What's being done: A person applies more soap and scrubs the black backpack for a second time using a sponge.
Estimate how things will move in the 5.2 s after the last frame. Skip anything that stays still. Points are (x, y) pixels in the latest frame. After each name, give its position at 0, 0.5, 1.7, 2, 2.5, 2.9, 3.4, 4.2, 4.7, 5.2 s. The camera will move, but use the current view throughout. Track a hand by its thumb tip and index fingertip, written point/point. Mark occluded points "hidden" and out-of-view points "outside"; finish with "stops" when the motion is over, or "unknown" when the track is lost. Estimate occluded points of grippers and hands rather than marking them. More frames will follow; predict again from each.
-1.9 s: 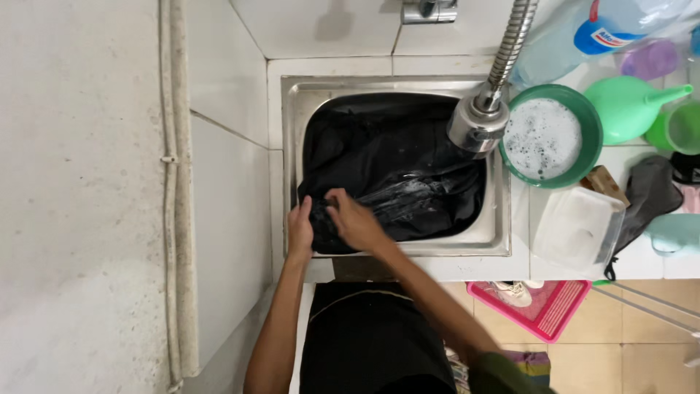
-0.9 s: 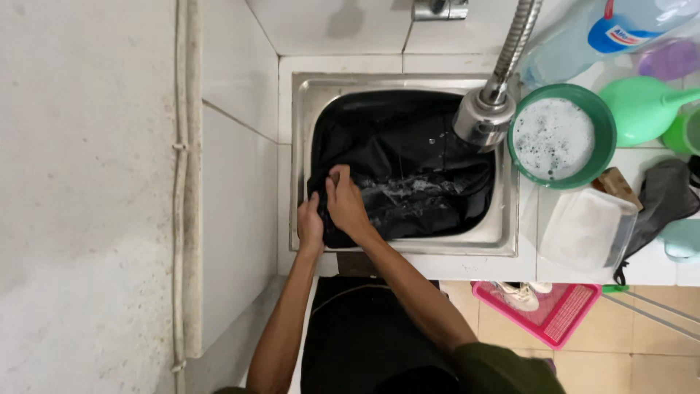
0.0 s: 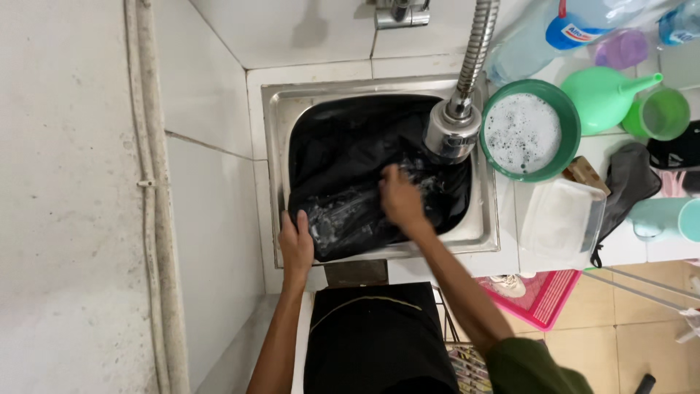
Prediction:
black backpack: (376, 178) (373, 181) (376, 184) (378, 182) (374, 185) (374, 187) (384, 190) (377, 184) (371, 184) (376, 181)
small dark sponge: (387, 183) hidden (317, 224) (348, 224) (412, 224) (470, 224) (551, 215) (439, 189) (372, 173) (328, 188)
left hand: (300, 215)/(304, 219) (297, 218)/(300, 215) (286, 228)/(304, 243) (296, 224)/(310, 244) (291, 228)/(303, 228) (421, 235)/(408, 208) (348, 223)/(344, 217) (299, 209)/(301, 204) (303, 209)/(307, 208) (309, 207)/(311, 204)
right hand: (382, 186)/(386, 176) (406, 187)/(402, 168) (319, 226)/(317, 215) (419, 187)/(416, 173) (408, 186)/(403, 180) (469, 212)/(480, 202) (542, 225)/(559, 218) (404, 176)/(410, 158) (367, 178)/(372, 167) (325, 193)/(324, 181)

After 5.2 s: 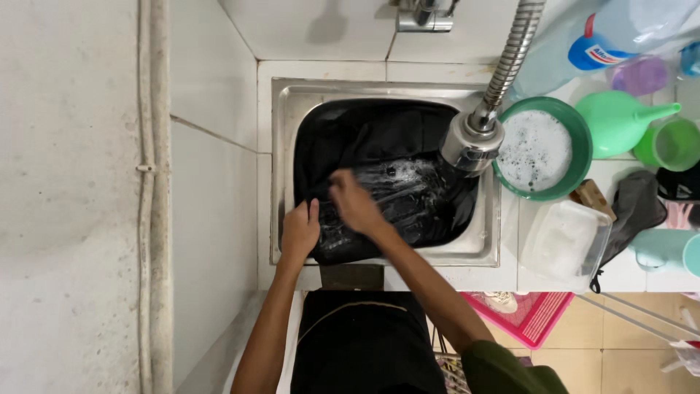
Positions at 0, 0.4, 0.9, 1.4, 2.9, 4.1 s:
small dark sponge: (336, 186) (337, 182) (338, 178) (356, 168) (299, 171) (460, 211)
left hand: (315, 204)/(316, 201) (314, 206)/(315, 205) (316, 191)/(303, 198) (306, 182)/(304, 192) (284, 194)/(282, 192) (380, 240)/(376, 239)
right hand: (332, 191)/(332, 179) (371, 169)/(374, 162) (335, 179)/(336, 174) (353, 160)/(354, 159) (290, 171)/(292, 169) (464, 231)/(458, 216)

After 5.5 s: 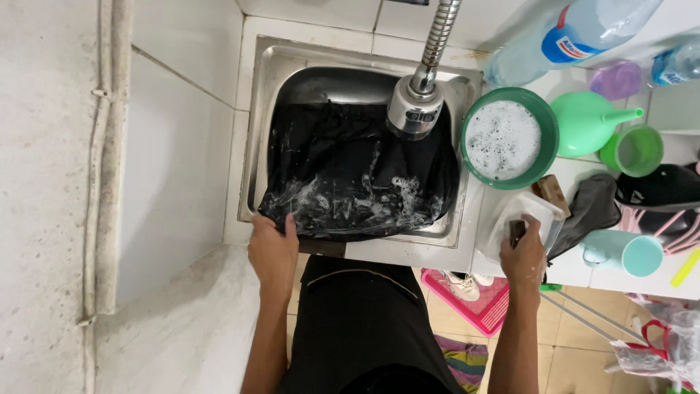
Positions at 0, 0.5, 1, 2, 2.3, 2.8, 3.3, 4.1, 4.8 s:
small dark sponge: (516, 231) (300, 209) (315, 148) (306, 159) (304, 162) (321, 201) (330, 206) (294, 145) (332, 213)
left hand: (290, 222)/(275, 233) (301, 224)/(308, 233) (306, 231)/(311, 254) (290, 226)/(303, 242) (290, 233)/(305, 245) (302, 183)/(287, 155) (282, 198)/(278, 158) (288, 171)/(292, 149) (289, 169)/(291, 144)
right hand: (506, 248)/(524, 224) (297, 223)/(300, 203) (305, 157)/(310, 143) (304, 155)/(312, 133) (292, 171)/(296, 153) (317, 216)/(314, 187) (322, 226)/(328, 213) (284, 150)/(292, 145) (324, 224)/(318, 220)

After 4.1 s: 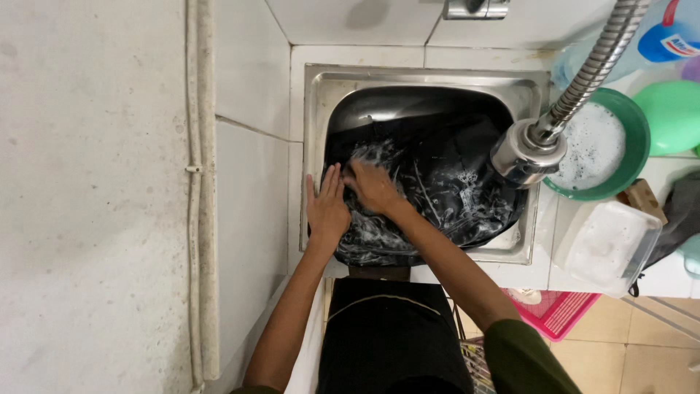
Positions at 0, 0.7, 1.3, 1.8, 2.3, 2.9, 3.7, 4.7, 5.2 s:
small dark sponge: (350, 175) (396, 243) (387, 239) (436, 218) (420, 205) hidden hidden (621, 231) (475, 201)
left hand: (344, 200)/(345, 177) (345, 197)/(344, 173) (363, 209)/(360, 201) (361, 250)/(354, 255) (367, 268)/(364, 266) (360, 268)/(345, 280) (371, 261)/(361, 263) (501, 261)/(498, 244) (418, 269)/(412, 274)
right hand: (340, 181)/(348, 175) (390, 256)/(381, 249) (378, 251)/(379, 239) (423, 229)/(428, 214) (410, 228)/(411, 208) (389, 205)/(389, 178) (430, 168)/(429, 147) (610, 236)/(634, 221) (470, 219)/(463, 200)

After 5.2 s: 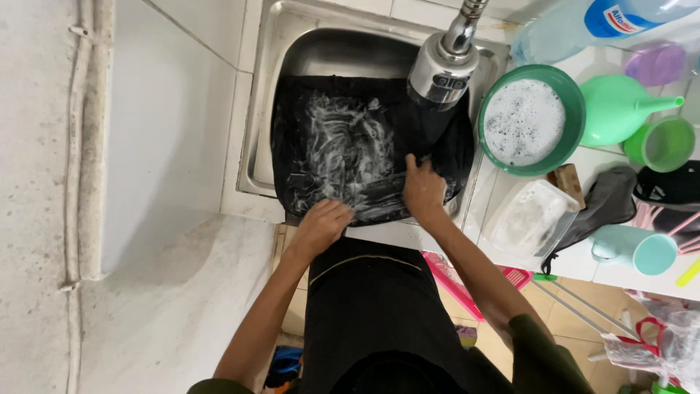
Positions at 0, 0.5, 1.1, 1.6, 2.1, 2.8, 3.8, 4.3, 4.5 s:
small dark sponge: (422, 166) (360, 166) hidden hidden hidden hidden (533, 215) (458, 166) (411, 166)
left hand: (355, 222)/(348, 227) (363, 230)/(352, 238) (352, 174)/(335, 136) (357, 171)/(330, 125) (357, 182)/(333, 134) (340, 177)/(330, 135) (430, 210)/(420, 191) (391, 204)/(389, 196) (383, 189)/(376, 189)
right hand: (414, 183)/(411, 163) (359, 179)/(358, 164) (399, 157)/(397, 129) (391, 124)/(388, 94) (401, 118)/(403, 90) (342, 188)/(335, 158) (515, 226)/(529, 209) (443, 175)/(458, 156) (398, 183)/(400, 152)

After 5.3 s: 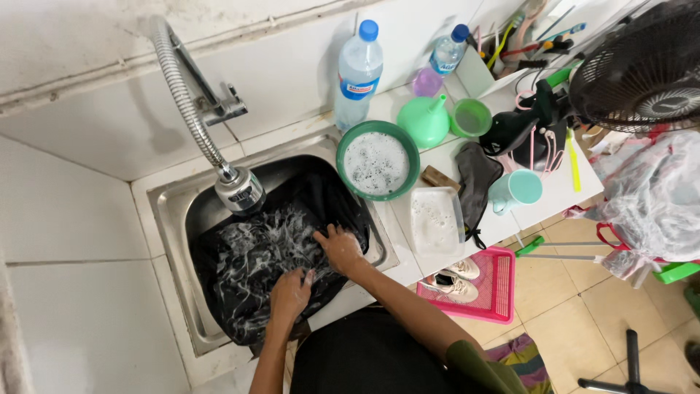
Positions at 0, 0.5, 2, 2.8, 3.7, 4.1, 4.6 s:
small dark sponge: hidden hidden (298, 257) (321, 234) (281, 251) hidden hidden
left hand: (315, 273)/(306, 281) (318, 274)/(302, 269) (314, 287)/(313, 297) (317, 284)/(314, 297) (317, 282)/(316, 294) (291, 277)/(268, 241) (298, 265)/(268, 235)
right hand: (329, 254)/(312, 238) (331, 256)/(315, 236) (299, 271)/(292, 248) (316, 255)/(303, 231) (282, 264)/(270, 246) (291, 254)/(269, 231) (294, 184)/(284, 185)

